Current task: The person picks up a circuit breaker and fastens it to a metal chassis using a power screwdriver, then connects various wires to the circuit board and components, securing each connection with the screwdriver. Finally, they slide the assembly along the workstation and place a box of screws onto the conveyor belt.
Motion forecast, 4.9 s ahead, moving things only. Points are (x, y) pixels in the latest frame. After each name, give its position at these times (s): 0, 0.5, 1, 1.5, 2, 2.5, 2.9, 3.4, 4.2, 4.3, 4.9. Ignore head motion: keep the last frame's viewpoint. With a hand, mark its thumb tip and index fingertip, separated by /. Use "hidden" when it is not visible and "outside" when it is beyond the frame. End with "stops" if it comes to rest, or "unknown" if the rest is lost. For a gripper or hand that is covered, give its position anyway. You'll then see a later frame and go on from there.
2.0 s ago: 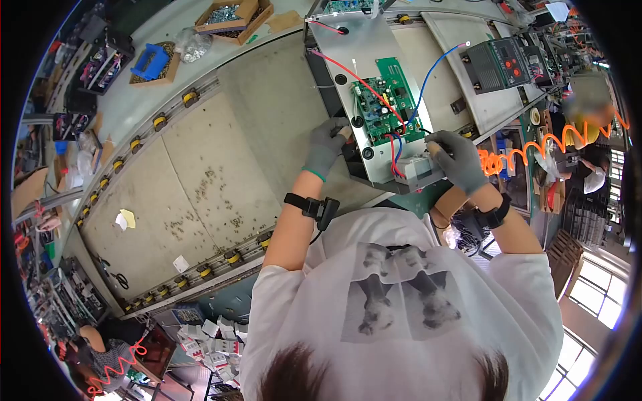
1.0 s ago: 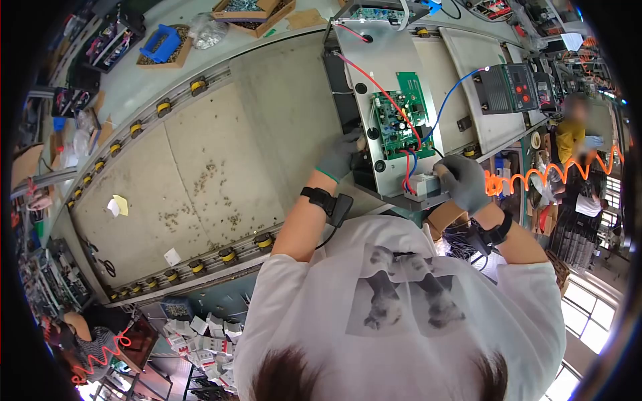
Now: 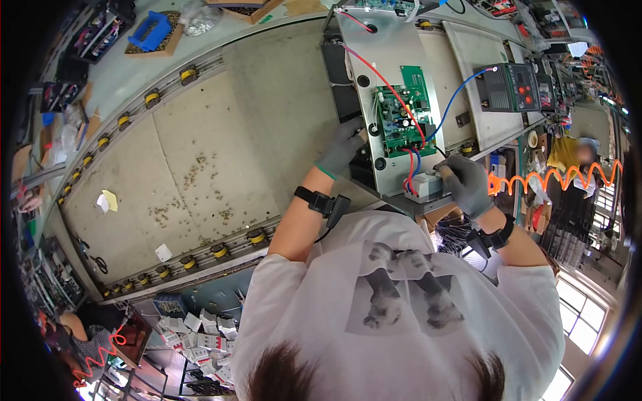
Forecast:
black cable with white connector: hidden hidden hidden hidden (373, 137) (338, 115) (348, 116) (347, 122) (348, 129) stops
left hand: (371, 137)/(376, 128) (368, 134)/(367, 126) (366, 145)/(369, 129) (362, 135)/(357, 120) (384, 139)/(381, 118) (364, 104)/(374, 113) (373, 113)/(379, 120) stops
right hand: (446, 171)/(444, 170) (402, 149)/(399, 132) (378, 130)/(381, 119) (388, 109)/(396, 108) (392, 154)/(399, 142) (381, 72)/(376, 66) (410, 80)/(409, 78) (410, 80)/(402, 73) (406, 82)/(403, 73) (406, 83)/(402, 76) (406, 86)/(408, 81)

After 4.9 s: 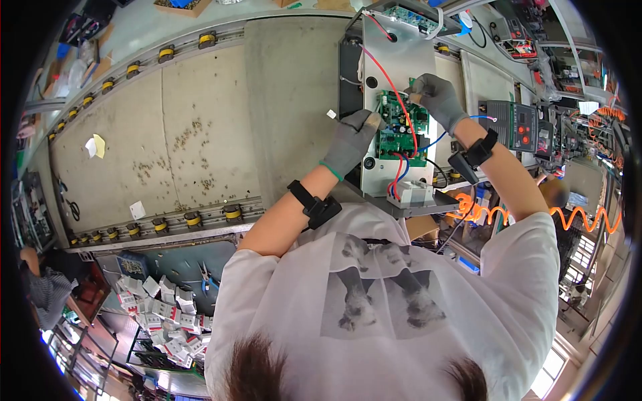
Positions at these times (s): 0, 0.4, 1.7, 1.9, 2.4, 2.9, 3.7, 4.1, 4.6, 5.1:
black cable with white connector: (347, 124) (348, 125) (366, 106) (369, 93) (364, 110) (377, 124) (385, 117) stops
left hand: (376, 117)/(379, 126) (374, 120)/(377, 125) (381, 110)/(379, 113) (363, 95)/(362, 83) (355, 102)/(354, 100) (366, 110)/(363, 131) (363, 100)/(367, 93) (361, 100)/(365, 95) (361, 106)/(364, 99) (359, 104)/(362, 100)
right hand: (411, 97)/(415, 93) (411, 98)/(413, 93) (370, 102)/(366, 95) (380, 88)/(376, 93) (375, 110)/(366, 110) (383, 121)/(379, 112) (395, 97)/(404, 103) stops

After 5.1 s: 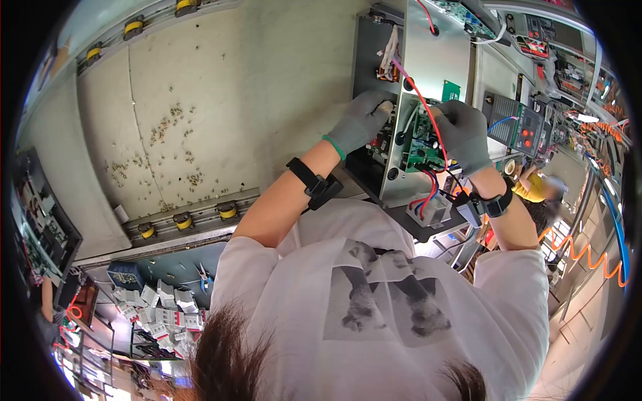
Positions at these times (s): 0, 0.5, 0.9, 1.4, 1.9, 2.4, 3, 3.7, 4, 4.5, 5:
metal chassis with green circuit board: (424, 104) (424, 104) (424, 104) (442, 117) (440, 110) (438, 114) stops
black cable with white connector: (409, 118) (411, 115) (422, 128) (435, 145) stops
thin red and black wire: hidden hidden hidden hidden hidden (430, 127) (410, 107) (417, 107) (419, 110) (430, 110) (450, 118)
left hand: (389, 106)/(391, 100) (391, 108)/(394, 97) (416, 121)/(411, 102) (405, 117)/(406, 120) (409, 72)/(407, 81) (422, 149)/(429, 145) (409, 117)/(418, 113) (417, 117)/(426, 110) (418, 123)/(427, 113) (415, 123)/(425, 116) (448, 164)/(465, 162)
right hand: (434, 110)/(439, 114) (431, 106)/(437, 112) (458, 210)/(462, 205) (472, 213)/(474, 220) (474, 217)/(474, 219) (475, 218)/(474, 218) (474, 216)/(471, 220) (473, 214)/(474, 218) (498, 192)/(495, 189) (439, 113)/(439, 103) (482, 129)/(481, 129)

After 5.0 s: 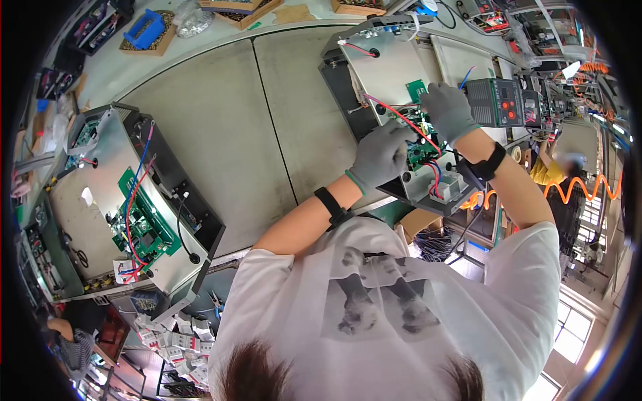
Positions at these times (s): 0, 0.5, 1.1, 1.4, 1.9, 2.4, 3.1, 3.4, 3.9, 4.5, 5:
short red lead with plug: (358, 48) (358, 48) (358, 48) (358, 48) (358, 48) (358, 48) (356, 54) (370, 47) (372, 41) (378, 56) (375, 55)
white ribbon cable: (416, 25) (416, 25) (416, 25) (416, 25) (416, 25) (416, 25) (416, 25) (416, 25) (416, 25) (416, 25) (465, 41)
left hand: (399, 142)/(413, 133) (398, 143)/(407, 132) (397, 123)/(395, 114) (390, 124)/(390, 118) (392, 123)/(389, 117) (392, 125)/(389, 115) (392, 129)/(395, 116) (393, 130)/(395, 117) (355, 57)/(347, 38) (358, 61)/(354, 27) (366, 94)/(368, 67)
right hand: (429, 104)/(430, 104) (419, 108)/(411, 107) (405, 119)/(404, 114) (406, 121)/(408, 119) (405, 119)/(407, 119) (406, 119)/(408, 115) (364, 57)/(361, 53) (370, 46)/(363, 53) (373, 43)/(366, 51) (388, 48)/(392, 52) (446, 54)/(438, 56)

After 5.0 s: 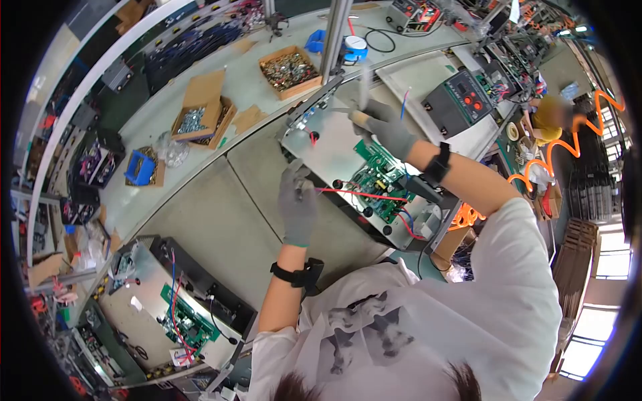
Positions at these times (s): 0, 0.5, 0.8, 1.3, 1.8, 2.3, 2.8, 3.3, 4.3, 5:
long red wire: (362, 194) (362, 194) (362, 194) (376, 198) (375, 203) (377, 205) (377, 207) (377, 207) (401, 239) (391, 267)
long blue wire: (402, 112) (402, 112) (402, 112) (402, 112) (402, 112) (402, 112) (402, 112) (402, 112) (414, 268) (391, 282)
white ribbon cable: (364, 90) (347, 130) (345, 136) (337, 128) (343, 120) (343, 119) (347, 118) (346, 118) (354, 148) (354, 148)
left hand: (307, 186)/(299, 164) (363, 179)/(359, 165) (358, 191)/(358, 178) (345, 192)/(345, 183) (337, 204)/(338, 198) (339, 207)/(340, 201) (340, 210)/(342, 204) (343, 216)/(348, 213) (403, 269)/(408, 261) (387, 285)/(390, 283)
right hand: (353, 115)/(351, 119) (368, 172)/(369, 164) (370, 178)/(371, 172) (369, 179)/(362, 171) (367, 173)/(361, 173) (369, 173)/(364, 171) (363, 174)/(363, 170) (358, 173)/(352, 165) (405, 242)/(403, 237) (405, 274)/(394, 270)

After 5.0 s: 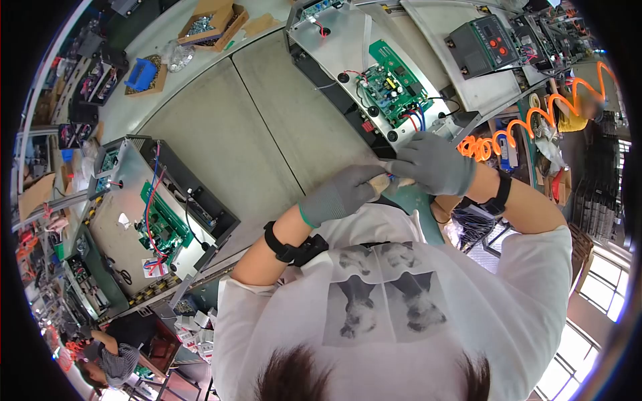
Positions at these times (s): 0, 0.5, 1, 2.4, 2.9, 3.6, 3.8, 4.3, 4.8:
long red wire: (393, 175) (423, 106) (409, 117) (403, 135) (403, 131) (404, 131) (404, 132) (378, 135) (400, 140)
long blue wire: (392, 177) (438, 86) (433, 82) (404, 137) (404, 144) (405, 133) (403, 135) (380, 137) (401, 142)
left hand: (387, 182)/(390, 185) (398, 146)/(392, 136) (396, 140)/(391, 132) (386, 148)/(389, 143) (385, 145)/(390, 145) (381, 139)/(386, 140) (384, 141)/(388, 143) (352, 139)/(348, 127) (348, 93)/(349, 92)
right hand: (409, 178)/(397, 169) (451, 114)/(443, 113) (434, 129)/(429, 125) (429, 135)/(432, 128) (428, 123)/(424, 121) (426, 121)/(421, 118) (431, 129)/(425, 123) (445, 119)/(440, 104) (405, 175)/(414, 155)

